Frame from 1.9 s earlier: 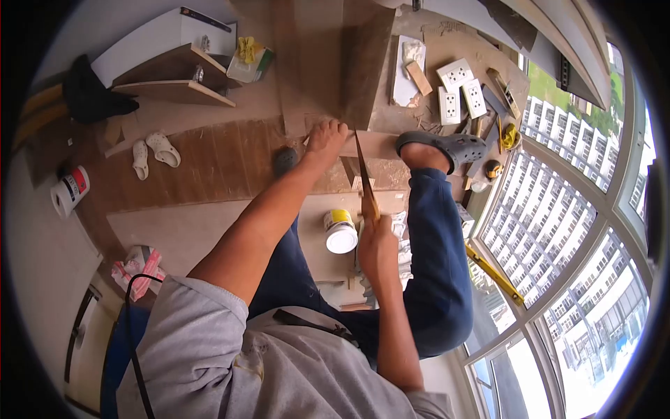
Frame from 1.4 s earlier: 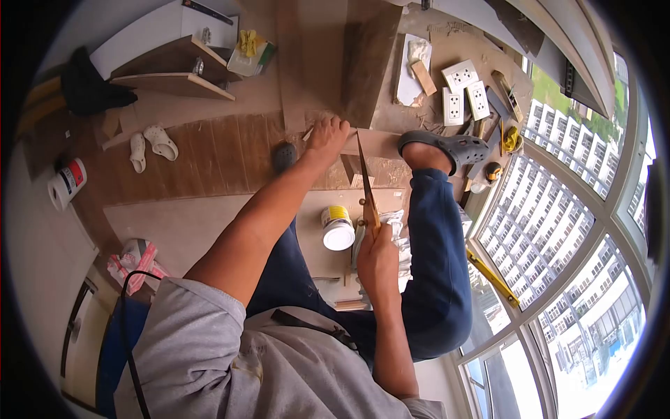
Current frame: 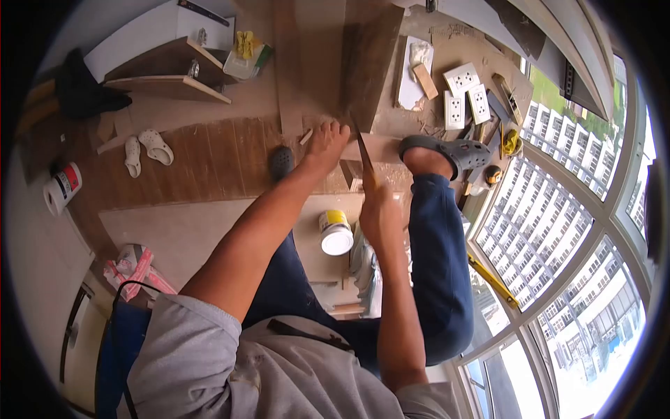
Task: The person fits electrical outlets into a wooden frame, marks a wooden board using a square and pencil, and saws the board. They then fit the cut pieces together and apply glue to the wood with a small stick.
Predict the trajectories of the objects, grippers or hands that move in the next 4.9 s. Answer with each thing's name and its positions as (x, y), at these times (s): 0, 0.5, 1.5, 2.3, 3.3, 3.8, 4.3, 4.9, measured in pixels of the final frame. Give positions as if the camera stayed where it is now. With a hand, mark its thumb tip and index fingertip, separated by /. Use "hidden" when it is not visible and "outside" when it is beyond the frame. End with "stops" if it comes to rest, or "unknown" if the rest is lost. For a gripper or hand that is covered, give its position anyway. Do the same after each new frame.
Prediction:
hand saw with wooden handle: (367, 168) (364, 163) (364, 161) (360, 148) (368, 199) (365, 196) (364, 190) (359, 140)
right hand: (371, 198)/(369, 184) (363, 189)/(367, 173) (363, 180)/(369, 182) (358, 164)/(365, 165) (370, 229)/(374, 213) (365, 220)/(371, 221) (361, 215)/(367, 212) (360, 153)/(364, 155)

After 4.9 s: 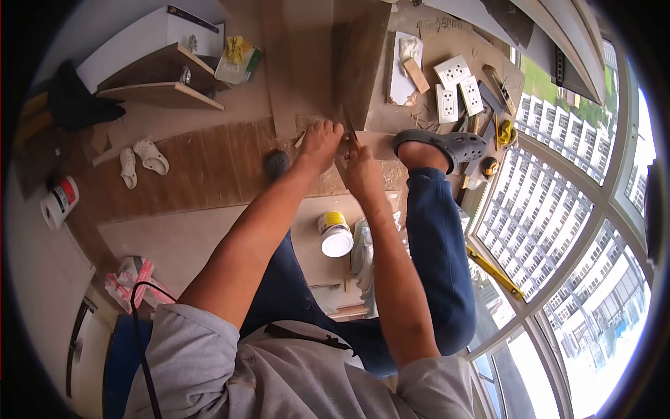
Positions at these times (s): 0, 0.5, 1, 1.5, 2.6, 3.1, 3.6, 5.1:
hand saw with wooden handle: (353, 137) (350, 134) (353, 143) (358, 170) (351, 132) (350, 133) (352, 135) (355, 148)
right hand: (355, 151)/(359, 152) (350, 150)/(354, 148) (354, 156)/(359, 156) (362, 203)/(364, 181) (355, 156)/(358, 135) (354, 156)/(358, 136) (355, 164)/(359, 140) (353, 171)/(362, 145)

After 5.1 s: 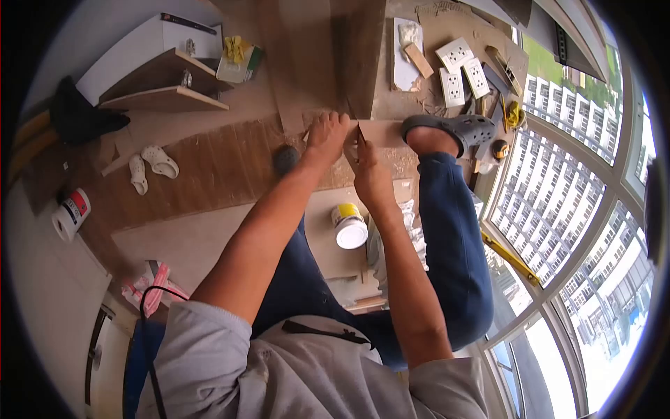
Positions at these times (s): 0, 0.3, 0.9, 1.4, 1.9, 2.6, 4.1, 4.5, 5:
hand saw with wooden handle: (362, 137) (364, 161) (359, 132) (360, 133) (359, 139) (369, 194) (364, 166) (367, 184) (326, 210)
small square plywood piece: hidden hidden hidden hidden hidden (349, 135) (351, 136) (350, 135) (270, 124)
left hand: (334, 132)/(339, 121) (336, 132)/(340, 121) (335, 131)/(339, 119) (334, 135)/(339, 121) (334, 134)/(340, 121) (333, 136)/(337, 117) (335, 140)/(339, 124) (334, 141)/(339, 124) (280, 136)/(262, 108)
right hand: (362, 160)/(369, 134) (367, 201)/(373, 172) (359, 154)/(364, 130) (361, 161)/(366, 136) (362, 161)/(366, 142) (370, 223)/(377, 198) (365, 192)/(370, 173) (370, 212)/(376, 190) (342, 246)/(344, 228)

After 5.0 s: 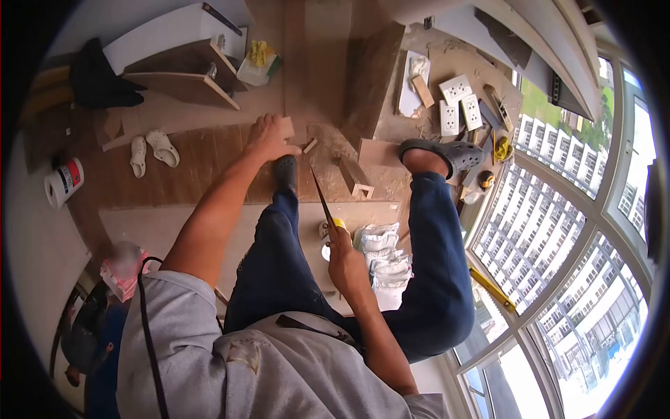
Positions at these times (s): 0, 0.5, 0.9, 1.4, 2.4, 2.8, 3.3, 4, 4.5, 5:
hand saw with wooden handle: (326, 209) (492, 322) (523, 326) (425, 272) hidden hidden hidden hidden hidden hidden
long reddish wooden board: (384, 154) (384, 154) (384, 154) (384, 154) (384, 154) (384, 154) (381, 149) (441, 177) (402, 154) (449, 163)
small square plywood piece: (284, 128) (278, 174) (264, 184) (253, 203) (310, 188) (348, 238) (345, 276) (340, 325) (351, 220) (339, 228)
left hand: (291, 140)/(279, 112) (282, 181)/(299, 165) (255, 167)/(278, 174) (250, 180)/(264, 190) (300, 193)/(313, 172) (355, 243)/(354, 230) (311, 371)/(317, 366) (337, 331)/(344, 316) (363, 220)/(358, 211) (350, 231)/(345, 219)
right hand: (336, 244)/(339, 228) (471, 365)/(489, 343) (500, 358)/(512, 343) (422, 284)/(419, 282) (414, 217)/(420, 214) (451, 218)/(453, 216) (388, 164)/(394, 148) (435, 192)/(453, 188) (398, 173)/(418, 162) (442, 179)/(464, 173)

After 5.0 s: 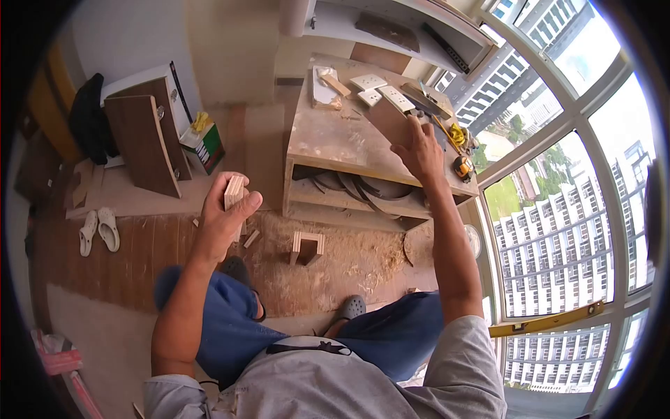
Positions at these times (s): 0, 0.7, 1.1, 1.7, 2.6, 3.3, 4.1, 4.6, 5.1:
small square plywood piece: (234, 193) (263, 229) (281, 232) (266, 266) (288, 239) (270, 227) (324, 227) (321, 232) (334, 226)
U-shaped plywood channel: (307, 248) (307, 248) (307, 248) (308, 248) (306, 239) (310, 252) (316, 265) stops
left hand: (254, 191)/(247, 180) (264, 196)/(275, 210) (278, 198)/(284, 207) (289, 240)/(281, 232) (305, 246)/(304, 235) (239, 203)/(268, 207) (311, 229)/(310, 217) (309, 225)/(313, 226) (292, 222)/(293, 212)
right hand: (395, 146)/(412, 115) (417, 306)/(421, 300) (452, 277)/(451, 276) (320, 235)/(321, 226) (319, 247)/(328, 205) (311, 251)/(325, 216) (344, 212)/(330, 207) (338, 212)/(326, 215) (348, 210)/(341, 207)

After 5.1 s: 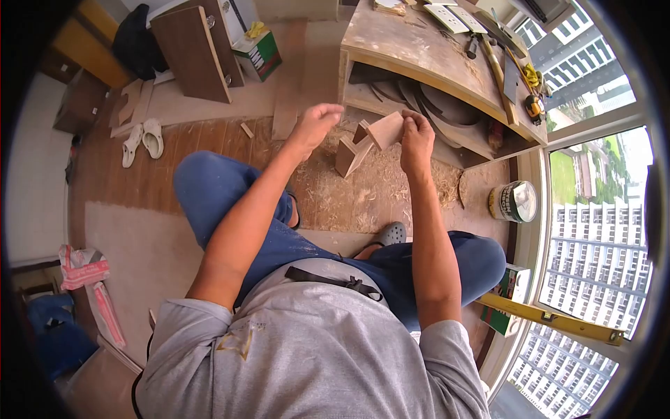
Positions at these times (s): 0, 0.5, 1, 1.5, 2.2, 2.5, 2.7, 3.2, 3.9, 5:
small square plywood piece: (386, 130) (370, 138) (368, 142) (408, 131) (401, 139) (379, 135) (366, 131) (362, 136) (368, 145) (370, 138)
left hand: (340, 117)/(343, 109) (358, 157)/(350, 149) (362, 162)/(350, 154) (367, 164)/(364, 154) (362, 164)/(359, 151) (364, 161)/(357, 152) (368, 161)/(360, 155) (352, 140)/(350, 129) (361, 129)/(356, 129) (358, 132)/(349, 137)
right hand: (404, 115)/(398, 110) (383, 114)/(378, 111) (368, 133)/(379, 120) (432, 134)/(411, 102) (413, 148)/(403, 109) (374, 141)/(390, 120) (361, 141)/(373, 122) (357, 148)/(370, 128) (356, 162)/(382, 140) (379, 158)/(391, 125)

